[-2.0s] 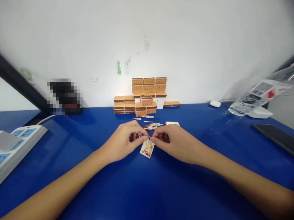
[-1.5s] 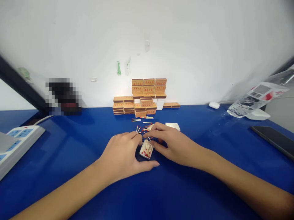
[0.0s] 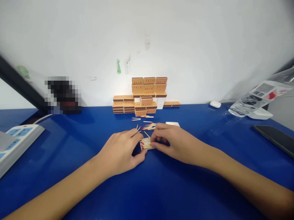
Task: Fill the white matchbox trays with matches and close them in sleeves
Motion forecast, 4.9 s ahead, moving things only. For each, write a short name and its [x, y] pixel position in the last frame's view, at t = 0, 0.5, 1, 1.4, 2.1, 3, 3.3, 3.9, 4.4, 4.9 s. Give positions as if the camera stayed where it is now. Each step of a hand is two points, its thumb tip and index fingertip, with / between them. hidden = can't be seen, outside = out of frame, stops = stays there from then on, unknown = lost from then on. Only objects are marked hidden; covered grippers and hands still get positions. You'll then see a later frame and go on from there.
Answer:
white matchbox tray with matches: [147, 144] [152, 152] [151, 153] [151, 149] [151, 153] stops
left hand: [144, 148]/[142, 142] [147, 158]/[146, 151] [147, 160]/[140, 154] [145, 155]/[141, 150] [137, 138]/[140, 137] [134, 131]/[133, 132] [136, 130]/[134, 131] [138, 132]/[135, 133] [141, 133]/[139, 135] [147, 131]/[146, 137]
right hand: [153, 142]/[153, 146] [159, 132]/[157, 132] [150, 133]/[151, 136] [154, 133]/[153, 135] [164, 128]/[166, 131] [156, 131]/[158, 135] [155, 131]/[156, 132] [152, 142]/[154, 147] [150, 132]/[149, 132] [147, 133]/[148, 134]

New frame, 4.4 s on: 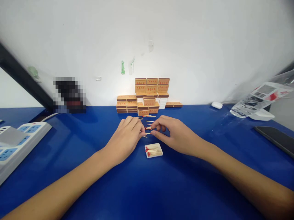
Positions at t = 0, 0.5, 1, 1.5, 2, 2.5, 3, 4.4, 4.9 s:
small bunch of matches: hidden hidden hidden hidden [151, 128] [154, 132] [153, 147] hidden hidden
red-tipped match: hidden hidden hidden hidden hidden hidden [153, 133] [154, 134] [151, 144]
left hand: [145, 132]/[143, 133] [152, 130]/[151, 135] [153, 141]/[147, 138] [152, 158]/[147, 150] [153, 163]/[148, 152] [155, 162]/[147, 152] [154, 156]/[144, 149] [154, 158]/[146, 149] [153, 154]/[144, 147]
right hand: [153, 131]/[153, 131] [151, 131]/[152, 133] [154, 136]/[157, 139] [154, 152]/[155, 154] [157, 128]/[153, 128] [156, 131]/[159, 135] [159, 145]/[159, 150] [159, 132]/[159, 133] [159, 140]/[161, 144]

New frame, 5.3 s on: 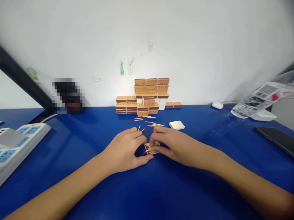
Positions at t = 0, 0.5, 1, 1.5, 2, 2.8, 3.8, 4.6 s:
red-tipped match: hidden hidden [152, 126] [156, 130] [155, 137] hidden hidden hidden
red-tipped match: hidden hidden hidden hidden hidden [159, 129] [154, 143] hidden
right hand: [154, 147]/[154, 149] [152, 148]/[154, 151] [156, 127]/[157, 126] [159, 130]/[162, 131] [158, 138]/[161, 141] [163, 129]/[165, 132] [159, 142]/[160, 142] [155, 130]/[158, 134]

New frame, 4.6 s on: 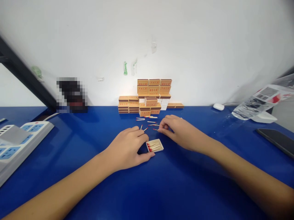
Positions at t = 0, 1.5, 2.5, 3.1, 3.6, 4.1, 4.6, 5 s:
white matchbox tray with matches: [155, 145] [154, 145] [162, 160] [151, 144] [151, 143] [150, 146] stops
red-tipped match: [155, 125] [154, 136] hidden hidden hidden hidden hidden hidden
red-tipped match: [145, 129] [145, 129] [145, 129] [151, 141] hidden hidden hidden hidden
left hand: [153, 154]/[146, 145] [153, 153]/[146, 145] [160, 168]/[152, 158] [162, 162]/[142, 155] [156, 154]/[144, 146] [150, 153]/[145, 146] stops
right hand: [158, 130]/[161, 133] [157, 134]/[160, 138] [150, 129]/[147, 129] [153, 137]/[158, 144] [155, 135]/[156, 139] [155, 144]/[154, 145] [157, 144]/[157, 147] [156, 144]/[157, 147]

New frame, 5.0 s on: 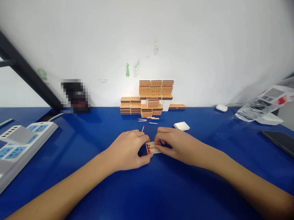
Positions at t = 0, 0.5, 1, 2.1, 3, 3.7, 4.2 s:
white matchbox tray with matches: [154, 148] [167, 169] [164, 164] [156, 147] [155, 145] stops
red-tipped match: hidden [141, 136] [143, 132] [153, 138] hidden hidden hidden
left hand: [151, 154]/[146, 150] [162, 180]/[156, 168] [161, 177]/[150, 165] [151, 155]/[146, 146] [150, 151]/[146, 146] stops
right hand: [158, 146]/[159, 149] [148, 132]/[144, 131] [146, 132]/[148, 134] [157, 136]/[158, 141] [159, 142]/[160, 145] [161, 142]/[161, 146] [162, 140]/[161, 142]

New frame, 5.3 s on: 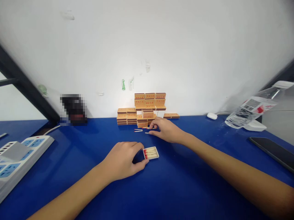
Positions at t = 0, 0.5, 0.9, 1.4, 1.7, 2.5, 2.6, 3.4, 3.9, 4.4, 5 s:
white matchbox tray with matches: [151, 153] [150, 154] [149, 152] [148, 150] [149, 151] [148, 152] [148, 151] [148, 152] [145, 146] stops
empty white matchbox tray: [176, 136] [176, 136] [176, 136] [176, 136] [176, 136] hidden hidden hidden hidden [178, 138] [156, 146]
small bunch of matches: [148, 128] [147, 129] [151, 136] [151, 144] [148, 148] hidden hidden hidden hidden hidden hidden
pair of red-tipped matches: [138, 130] [138, 130] [138, 130] [138, 130] [138, 130] [138, 130] [138, 130] [138, 130] [146, 136] hidden hidden
left hand: [147, 159]/[143, 153] [146, 160]/[142, 154] [144, 158]/[141, 153] [144, 156]/[140, 151] [144, 157]/[140, 151] [144, 158]/[140, 152] [143, 158]/[140, 151] [144, 158]/[140, 152] [141, 152]/[137, 148] [143, 152]/[141, 146] [152, 159]/[148, 139]
right hand: [151, 132]/[151, 130] [151, 128]/[152, 129] [154, 135]/[157, 136] [157, 144]/[159, 145] [153, 145]/[153, 147] [148, 130]/[149, 130] [149, 131]/[150, 132] [139, 133]/[139, 131] [148, 137]/[148, 139] [174, 136]/[175, 132] [152, 153]/[154, 139]

